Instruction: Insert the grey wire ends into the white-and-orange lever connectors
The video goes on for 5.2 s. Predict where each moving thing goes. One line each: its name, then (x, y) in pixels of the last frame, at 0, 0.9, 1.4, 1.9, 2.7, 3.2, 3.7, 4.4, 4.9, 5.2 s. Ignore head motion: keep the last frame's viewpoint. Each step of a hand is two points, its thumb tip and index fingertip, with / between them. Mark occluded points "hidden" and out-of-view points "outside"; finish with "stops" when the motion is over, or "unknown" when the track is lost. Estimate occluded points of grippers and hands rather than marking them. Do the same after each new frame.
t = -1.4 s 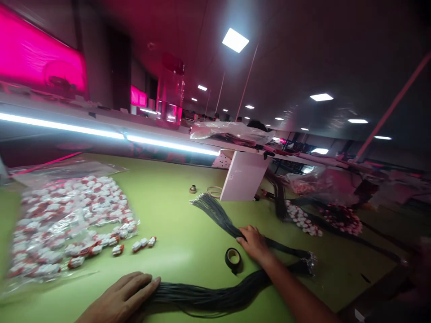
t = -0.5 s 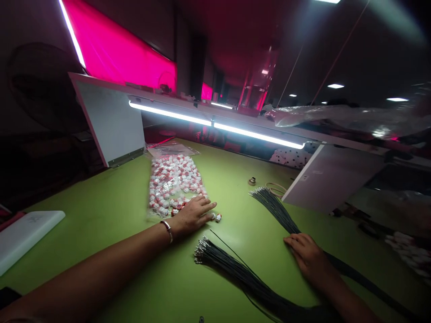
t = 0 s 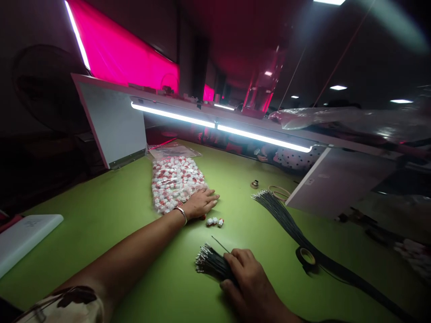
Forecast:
bundle of grey wires: (226, 269) (221, 268) (216, 266) (212, 262) (208, 264) (205, 261) stops
clear plastic bag of connectors: (177, 179) (178, 183) (182, 181) (178, 176) (177, 166) (178, 171) (178, 171) (178, 167) (176, 165) (179, 167)
handful of white-and-orange connectors: hidden hidden hidden hidden (210, 185) (235, 197) (247, 185) (251, 184) stops
left hand: (215, 203)/(218, 198) (163, 186)/(163, 180) (174, 184)/(172, 179) (198, 195)/(200, 191) (201, 184)/(200, 178) (226, 198)/(220, 189) (234, 183)/(230, 178) (203, 190)/(200, 184) (199, 175)/(196, 172) (203, 184)/(201, 180)
right hand: (228, 281)/(221, 260) (225, 284)/(222, 260) (223, 268)/(218, 251) (218, 267)/(222, 257) (223, 267)/(221, 259) (221, 265)/(221, 258) (214, 269)/(219, 257) (217, 264)/(221, 257) (218, 260)/(220, 257) (213, 266)/(220, 257)

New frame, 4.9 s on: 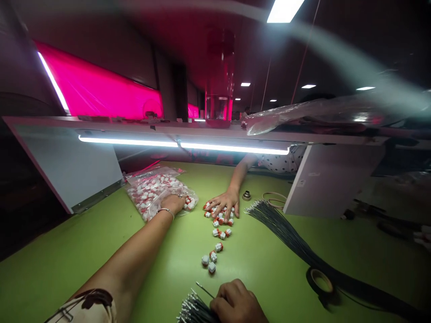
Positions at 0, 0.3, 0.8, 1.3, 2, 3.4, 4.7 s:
bundle of grey wires: (197, 311) (198, 312) (198, 313) (197, 307) (196, 308) outside outside
clear plastic bag of connectors: (158, 191) (160, 194) (162, 203) stops
handful of white-and-orange connectors: hidden (195, 208) (211, 224) (229, 205) (224, 202) (219, 202) (219, 202)
left hand: (185, 198)/(182, 195) (190, 208)/(188, 203) (216, 229)/(214, 218) (229, 200)/(226, 194) (245, 226)/(251, 218) (164, 238)/(168, 230) (183, 310)/(192, 274)
right hand: (214, 313)/(215, 309) outside/(215, 309) (210, 321)/(216, 310) (210, 307)/(214, 307) (198, 318)/(214, 309) outside/(215, 316) outside

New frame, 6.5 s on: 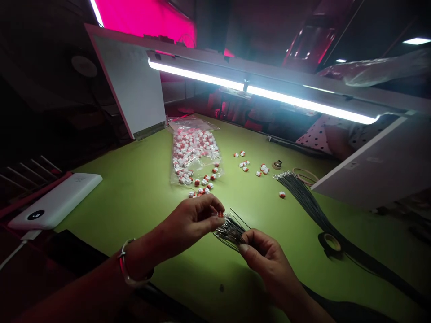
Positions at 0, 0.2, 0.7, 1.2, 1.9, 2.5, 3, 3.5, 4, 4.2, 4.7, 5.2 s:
white-and-orange lever connector: (220, 215) (215, 236) (224, 248) (224, 250) (223, 251) (222, 254) (225, 261) (226, 262) (226, 266) (225, 262) stops
left hand: (225, 221)/(224, 217) (224, 236)/(224, 233) (226, 246)/(227, 240) (226, 249)/(226, 242) (224, 252)/(224, 246) (227, 258)/(223, 248) (230, 270)/(227, 258) (230, 269)/(225, 258) (232, 274)/(227, 263) (229, 263)/(227, 259) stops
right hand: (238, 245)/(243, 252) (240, 245)/(249, 254) (237, 247)/(243, 258) (236, 249)/(243, 261) (236, 248)/(240, 258) (235, 247)/(241, 260) (234, 249)/(237, 261) (238, 251)/(246, 269) (237, 255)/(245, 273) (237, 254)/(245, 272) (237, 255)/(246, 273) (235, 254)/(236, 272)

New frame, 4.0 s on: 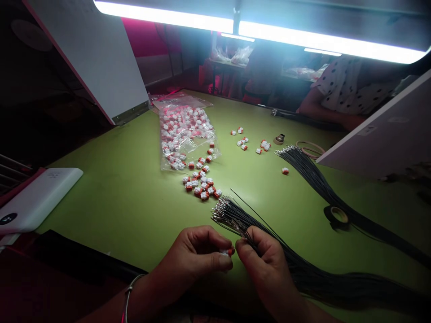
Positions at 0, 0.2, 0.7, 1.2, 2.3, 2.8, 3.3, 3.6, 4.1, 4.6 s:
white-and-orange lever connector: (226, 253) (225, 248) (226, 248) (225, 248) (224, 250) (214, 268) (199, 289) stops
white-and-orange lever connector: hidden hidden hidden hidden hidden hidden hidden (213, 231) (221, 243) (221, 245)
left hand: (233, 262)/(227, 250) (229, 251)/(226, 246) (229, 250)/(226, 246) (227, 252)/(224, 246) (228, 252)/(226, 247) (223, 278)/(223, 274) (198, 194)/(200, 198) (215, 234)/(215, 228) (220, 240)/(221, 236) (221, 241)/(221, 238)
right hand: (238, 240)/(248, 258) (238, 240)/(247, 257) (238, 240)/(249, 258) (236, 240)/(238, 258) (234, 244)/(236, 261) (244, 225)/(245, 237) (236, 237)/(240, 244) (234, 236)/(242, 249) (232, 247)/(237, 260) (234, 246)/(242, 262)

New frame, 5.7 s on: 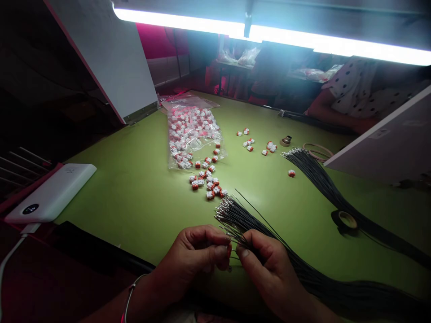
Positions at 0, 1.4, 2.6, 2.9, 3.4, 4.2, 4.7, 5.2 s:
white-and-orange lever connector: (228, 249) (210, 271) stops
white-and-orange lever connector: hidden (219, 232) (226, 253) (227, 253) (224, 254) (228, 261) (208, 259) (208, 259)
left hand: (230, 249)/(227, 248) (224, 239)/(224, 228) (233, 265)/(234, 247) (232, 264)/(235, 250) (233, 265)/(231, 255) (237, 272)/(232, 265) (204, 211)/(205, 200) (208, 202)/(211, 197)
right hand: (239, 245)/(239, 262) (241, 238)/(246, 248) (250, 266)/(245, 271) (248, 269)/(244, 274) (240, 255)/(246, 270) (240, 265)/(244, 275) (243, 235)/(241, 236) (242, 233)/(247, 241)

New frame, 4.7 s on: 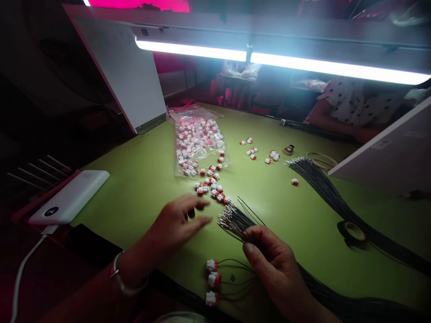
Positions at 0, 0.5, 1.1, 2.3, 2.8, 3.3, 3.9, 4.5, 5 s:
white-and-orange lever connector: hidden (207, 207) (227, 249) (231, 255) (230, 257) (234, 264) (232, 259) (213, 264) (215, 255)
left hand: (209, 218)/(210, 207) (213, 209)/(215, 204) (227, 240)/(232, 244) (235, 254)/(230, 252) (233, 253)/(227, 253) (237, 260)/(231, 260) (234, 254)/(230, 256) (222, 261)/(218, 263) (216, 194)/(216, 198)
right hand: (246, 243)/(244, 243) (245, 241)/(250, 248) (243, 248)/(251, 262) (240, 252)/(248, 265) (243, 249)/(246, 265) (234, 257)/(244, 272) (241, 255)/(244, 274) (246, 239)/(245, 249) (245, 241)/(249, 250)

